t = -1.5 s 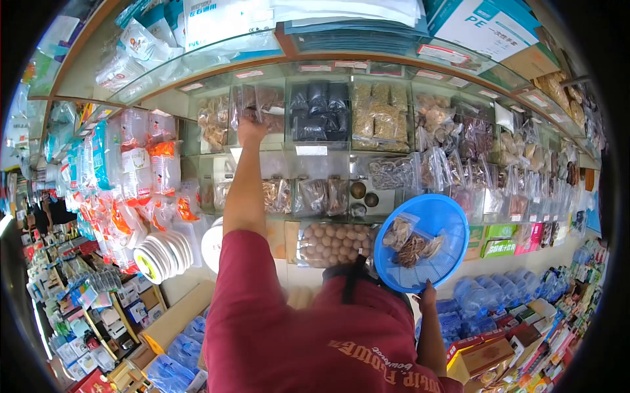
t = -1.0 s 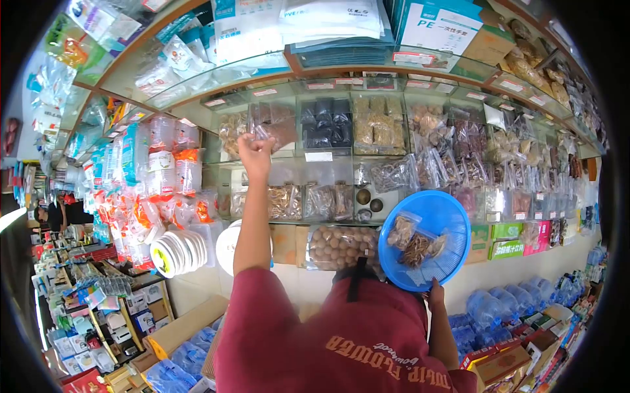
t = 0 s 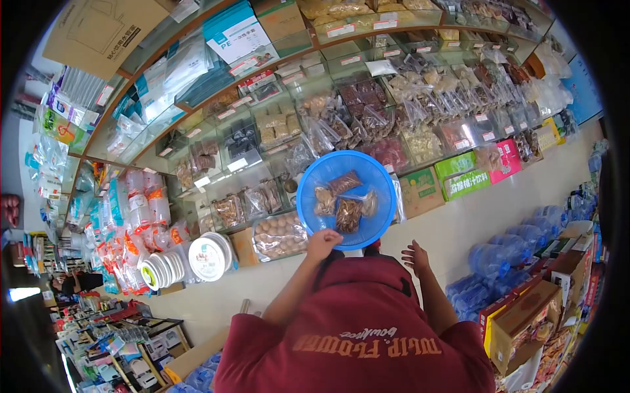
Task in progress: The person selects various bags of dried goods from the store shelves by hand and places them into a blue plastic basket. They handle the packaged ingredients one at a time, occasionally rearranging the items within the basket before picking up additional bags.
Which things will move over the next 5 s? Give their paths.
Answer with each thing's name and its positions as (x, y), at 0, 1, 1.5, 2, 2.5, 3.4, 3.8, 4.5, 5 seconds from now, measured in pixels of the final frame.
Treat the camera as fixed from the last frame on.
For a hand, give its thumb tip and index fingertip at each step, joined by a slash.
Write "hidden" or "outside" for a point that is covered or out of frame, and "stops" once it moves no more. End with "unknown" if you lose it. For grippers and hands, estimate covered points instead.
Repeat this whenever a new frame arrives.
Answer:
blue plastic basket: (346, 199) (346, 199) (346, 199) (346, 199) (346, 199) (347, 201) (345, 201) (337, 198) (335, 193)
left hand: (341, 239)/(336, 236) (316, 274)/(317, 271) (278, 283)/(283, 274) (264, 286)/(269, 276) (293, 305)/(290, 308) (296, 287)/(293, 287) (299, 303)/(298, 306) (283, 292)/(284, 293) (244, 218)/(246, 217)
right hand: (414, 241)/(408, 247) (399, 221)/(401, 218) (387, 239)/(389, 237) (390, 274)/(393, 272) (395, 252)/(399, 251) (385, 209)/(398, 190) (385, 206)/(392, 193) (367, 224)/(367, 218) (361, 223)/(364, 220)

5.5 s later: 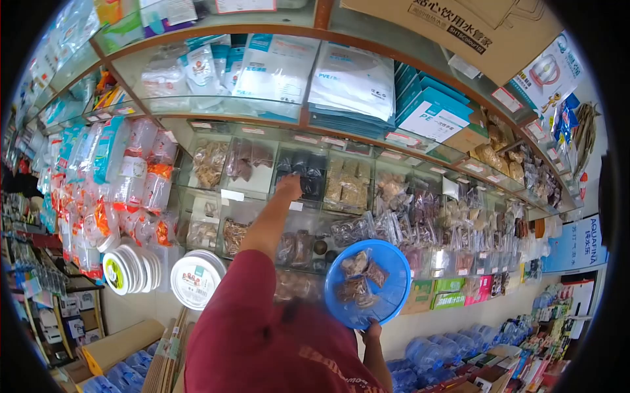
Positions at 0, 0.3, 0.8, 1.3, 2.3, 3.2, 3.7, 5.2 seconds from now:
bag of black dried goods: (292, 181) (288, 183) (299, 229) (348, 310) (375, 288) stops
clear bag of gray-brown herbs: (286, 248) (286, 248) (286, 248) (286, 248) (286, 248) (286, 248) (286, 248) (277, 239)
left hand: (298, 189)/(298, 176) (293, 190)/(289, 183) (299, 232)/(293, 227) (345, 314)/(344, 306) (280, 358)/(276, 355) (285, 332)/(282, 332) (273, 330)/(281, 320) (278, 245)/(277, 249)
right hand: (371, 318)/(369, 315) (370, 319)/(368, 317) (370, 318)/(368, 317) (369, 319)/(364, 321) (386, 306)/(384, 301) (392, 315)/(382, 318) (375, 333)/(368, 335) (367, 341)/(363, 343)

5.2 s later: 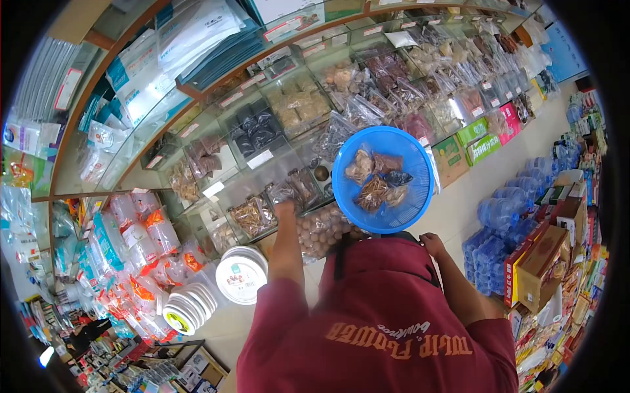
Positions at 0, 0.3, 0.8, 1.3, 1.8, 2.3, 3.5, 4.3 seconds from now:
blue plastic basket: (383, 180) (383, 180) (383, 180) (383, 180) (385, 180) (391, 188) (399, 191) (398, 192)
bag of reddish-brown seeds: (388, 163) (388, 163) (388, 163) (388, 163) (390, 163) (395, 171) (402, 175) (404, 176)
bag of black dried goods: (396, 179) (396, 179) (396, 179) (396, 179) (400, 178) (403, 188) (411, 192) (412, 192)
clear bag of gray-brown herbs: (282, 194) (283, 194) (331, 190) (377, 179) (379, 182) (384, 191) (389, 193) (391, 194)
left hand: (286, 199)/(288, 203) (288, 199)/(284, 204) (335, 197)/(336, 201) (378, 248)/(370, 242) (361, 205)/(351, 202) (363, 216)/(351, 210) (365, 194)/(356, 195) (365, 193)/(356, 196)
right hand: (421, 236)/(420, 240) (425, 235)/(423, 239) (424, 226)/(422, 230) (437, 229)/(435, 233) (444, 178)/(443, 177) (439, 183)/(438, 179) (435, 172)/(437, 172) (436, 171)/(439, 172)

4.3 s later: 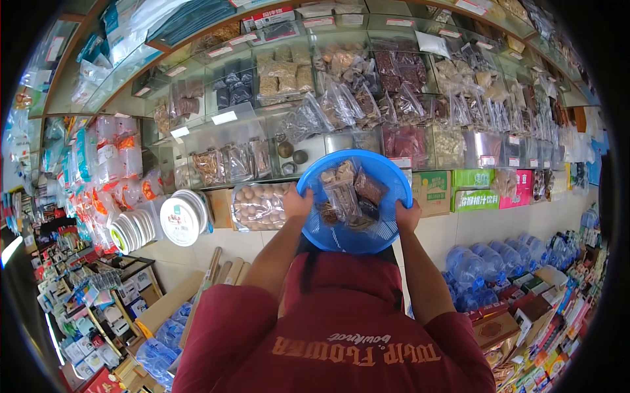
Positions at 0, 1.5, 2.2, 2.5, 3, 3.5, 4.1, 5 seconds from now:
bag of reddish-brown seeds: (370, 188) (370, 188) (368, 188) (368, 188) (368, 187) (364, 186) (358, 184) (356, 183)
clear bag of gray-brown herbs: (344, 200) (342, 201) (340, 201) (340, 201) (340, 200) (337, 200) (332, 194) (332, 194)
left hand: (309, 189)/(300, 187) (308, 189)/(299, 189) (307, 189)/(298, 190) (307, 189)/(298, 187) (307, 189)/(299, 189) (306, 188)/(298, 188) (293, 114)/(294, 114) (290, 109)/(291, 112)
right hand: (400, 201)/(404, 203) (400, 201)/(404, 203) (399, 201)/(404, 203) (399, 201)/(404, 204) (400, 202)/(404, 203) (400, 202)/(404, 202) (402, 208)/(406, 206) (408, 240)/(409, 240)

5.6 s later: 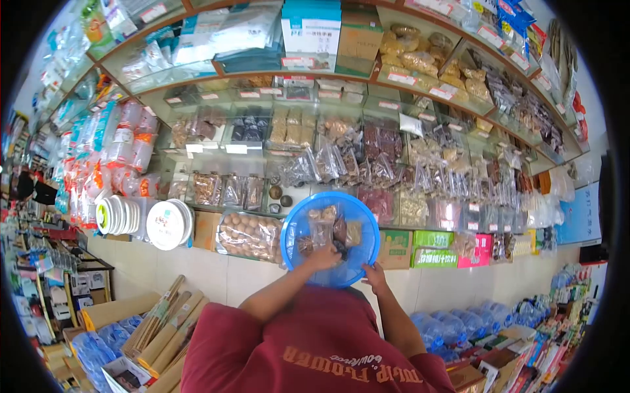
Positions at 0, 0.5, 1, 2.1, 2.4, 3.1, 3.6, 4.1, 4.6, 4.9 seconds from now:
blue plastic basket: (330, 239) (337, 245) (327, 266) (229, 289) (219, 259) (229, 243) (217, 231) (216, 226) (228, 229) (235, 231)
clear bag of gray-brown herbs: (321, 234) (329, 244) (320, 267) (223, 288) (214, 260) (222, 247) (211, 234) (210, 228) (219, 231) (227, 234)
bag of yellow-tan dried herbs: (352, 233) (349, 237) (349, 251) (266, 265) (249, 240) (255, 229) (249, 221) stops
left hand: (339, 253)/(334, 251) (300, 308)/(297, 307) (284, 321)/(284, 319) (239, 311)/(239, 304) (225, 292)/(225, 285) (201, 249)/(197, 249) (201, 231)/(198, 234) stops
right hand: (364, 263)/(366, 261) (358, 265)/(356, 262) (357, 283)/(353, 274) (289, 293)/(286, 285) (274, 264)/(273, 259) (280, 242)/(284, 242) (273, 227)/(280, 229) (272, 229)/(282, 232) (274, 230)/(282, 229) (273, 229)/(279, 228)

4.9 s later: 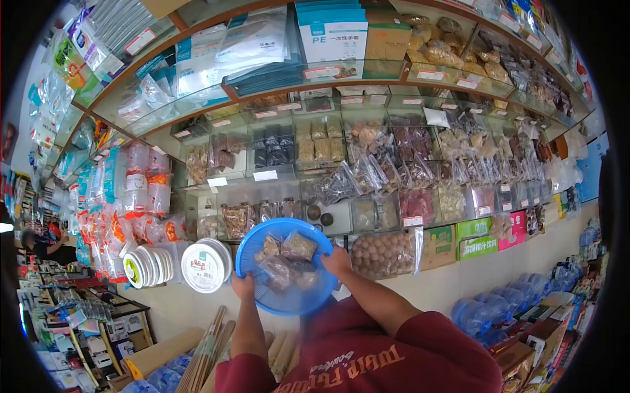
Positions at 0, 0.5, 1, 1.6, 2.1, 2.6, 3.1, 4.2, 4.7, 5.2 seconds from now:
blue plastic basket: (286, 266) (287, 265) (285, 265) (300, 272) (359, 281) (434, 291) (461, 280) (449, 228) stops
bag of black dried goods: hidden hidden hidden hidden hidden (437, 300) (462, 293) (458, 237) stops
clear bag of gray-brown herbs: (278, 270) (277, 270) (275, 270) (290, 273) (348, 280) (430, 285) (456, 278) (442, 231) stops
bag of yellow-tan dried herbs: (299, 247) (298, 246) (297, 246) (318, 257) (379, 271) (450, 287) (474, 283) (461, 220) stops
left hand: (249, 272)/(242, 271) (249, 272)/(243, 269) (248, 273)/(243, 271) (259, 276)/(255, 269) (311, 278)/(310, 267) (407, 286)/(409, 274) (443, 261)/(446, 250) (417, 232)/(412, 225) (420, 222)/(416, 215) (421, 222)/(415, 215)
right hand: (324, 255)/(329, 251) (324, 254)/(328, 250) (325, 253)/(329, 250) (343, 278)/(344, 274) (396, 293)/(394, 291) (446, 308)/(445, 306) (468, 305)/(466, 303) (474, 237)/(473, 235) stops

